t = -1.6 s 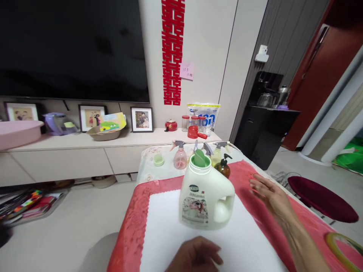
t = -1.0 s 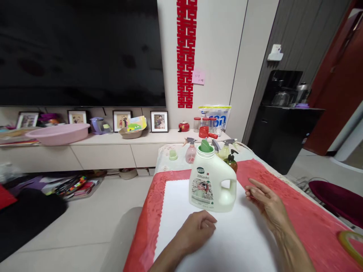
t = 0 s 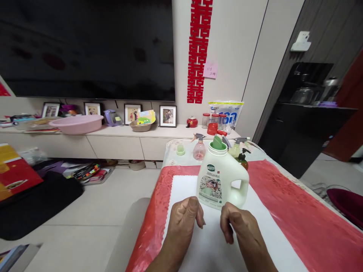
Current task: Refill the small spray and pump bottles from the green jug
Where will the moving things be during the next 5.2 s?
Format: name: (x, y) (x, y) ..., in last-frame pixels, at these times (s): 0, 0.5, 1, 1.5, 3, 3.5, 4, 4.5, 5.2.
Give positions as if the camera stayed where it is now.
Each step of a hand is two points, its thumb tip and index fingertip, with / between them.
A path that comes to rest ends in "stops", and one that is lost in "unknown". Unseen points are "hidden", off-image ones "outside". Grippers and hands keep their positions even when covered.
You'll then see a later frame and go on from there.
round dark green bottle: (242, 164) (242, 164) (242, 164) (242, 164) (242, 164) (245, 165) (248, 166) (266, 223) (224, 218)
black pump head with tube: (243, 154) (243, 154) (243, 154) (243, 154) (243, 154) (243, 154) (255, 155) (285, 195) (233, 195)
left hand: (196, 196)/(200, 227) (195, 195)/(202, 229) (196, 195)/(201, 229) (197, 193)/(201, 224) (215, 206)/(218, 227) (218, 213)/(221, 220) (221, 218)/(222, 219) (230, 241)/(227, 215) (221, 211)/(219, 199)
right hand: (231, 207)/(225, 236) (233, 201)/(225, 232) (233, 204)/(224, 233) (233, 202)/(225, 231) (276, 180)/(269, 193) (243, 155)/(246, 155) (249, 154)/(251, 155) (272, 200)/(269, 191) (222, 200)/(223, 193)

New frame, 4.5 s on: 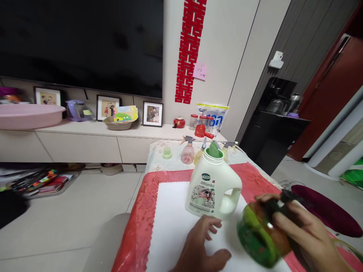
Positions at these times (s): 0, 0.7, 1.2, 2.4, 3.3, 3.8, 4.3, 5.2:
round dark green bottle: (263, 234) (220, 233) (224, 236) (218, 233) (221, 236) (229, 252) (180, 202) (171, 192)
black pump head with tube: (282, 206) (231, 207) (232, 211) (227, 205) (230, 209) (290, 201) (245, 224) (190, 252)
left hand: (225, 257)/(220, 226) (217, 225)/(212, 209) unknown
right hand: (268, 211)/(262, 198) (222, 217)/(218, 205) (234, 232)/(221, 202) (228, 224)/(224, 199) (229, 220)/(224, 196) (277, 209)/(278, 187) unknown

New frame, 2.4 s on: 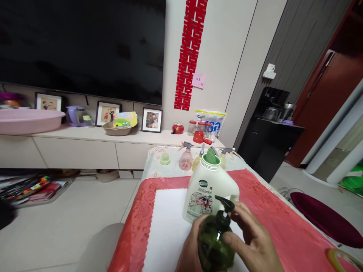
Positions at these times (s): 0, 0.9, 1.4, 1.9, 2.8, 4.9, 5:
round dark green bottle: (216, 243) (219, 246) (227, 264) (179, 209) (169, 200) (184, 209) (184, 210)
black pump head with tube: (224, 213) (227, 216) (285, 208) (243, 232) (187, 266) stops
left hand: (232, 271)/(214, 217) outside/(217, 223) outside/(227, 239) (168, 215)/(183, 194) (182, 204)/(161, 192) (195, 225)/(178, 198) (195, 225)/(178, 198)
right hand: (225, 233)/(222, 206) (226, 229)/(222, 204) (274, 217)/(274, 194) unknown

